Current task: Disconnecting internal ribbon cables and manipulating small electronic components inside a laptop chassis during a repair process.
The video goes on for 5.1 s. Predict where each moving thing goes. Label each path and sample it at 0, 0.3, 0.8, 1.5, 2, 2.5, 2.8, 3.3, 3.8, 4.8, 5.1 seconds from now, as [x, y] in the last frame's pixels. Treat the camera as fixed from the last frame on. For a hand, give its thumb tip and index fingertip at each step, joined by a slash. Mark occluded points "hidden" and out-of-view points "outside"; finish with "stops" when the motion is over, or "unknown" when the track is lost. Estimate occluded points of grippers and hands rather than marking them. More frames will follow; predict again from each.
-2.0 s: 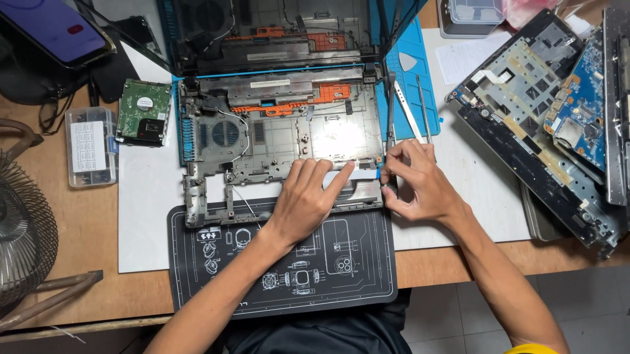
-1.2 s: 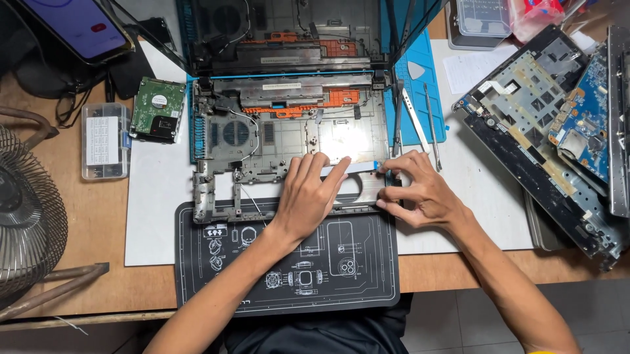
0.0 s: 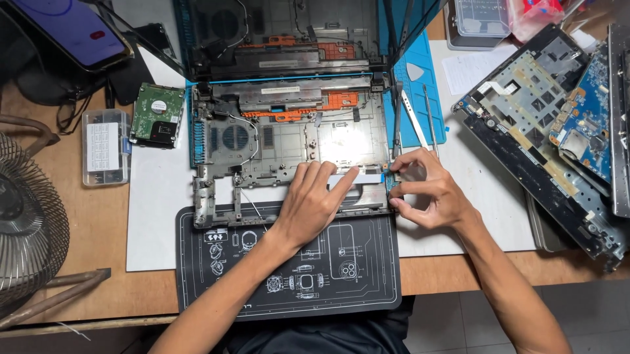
white ribbon cable with blue ends: [348, 180] [348, 180] [348, 180] [360, 195] stops
left hand: [347, 184]/[355, 169] [347, 185]/[355, 170] [347, 185]/[355, 169] [360, 200]/[373, 190] [361, 201]/[375, 192] stops
right hand: [391, 199]/[391, 198] [387, 205]/[389, 203] [378, 212]/[391, 202] [404, 177]/[407, 174] stops

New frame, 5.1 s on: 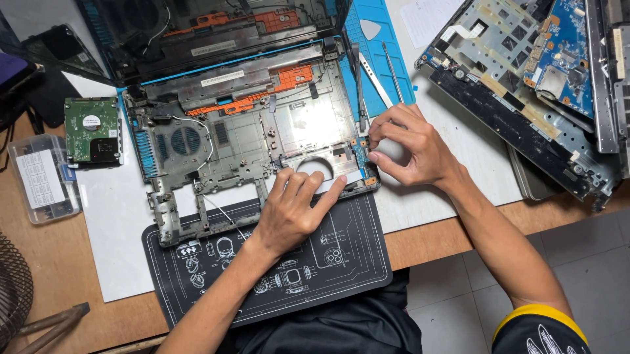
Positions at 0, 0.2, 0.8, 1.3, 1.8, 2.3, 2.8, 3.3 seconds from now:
right hand: [368, 154]/[374, 149] [369, 152]/[374, 149] [367, 156]/[373, 147] [367, 170]/[364, 144] [363, 172]/[357, 136] [364, 173]/[352, 139] stops

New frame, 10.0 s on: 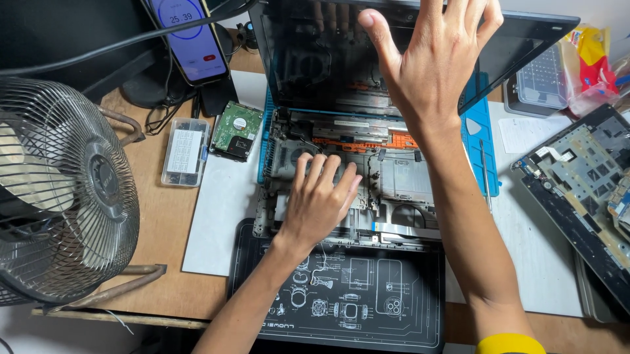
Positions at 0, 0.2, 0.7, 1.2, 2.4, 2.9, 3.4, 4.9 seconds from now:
left hand: [357, 179]/[351, 165] [357, 180]/[351, 166] [357, 180]/[352, 165] [359, 181]/[353, 167] [342, 123]/[342, 95] [328, 46]/outside [326, 44]/outside [323, 42]/outside

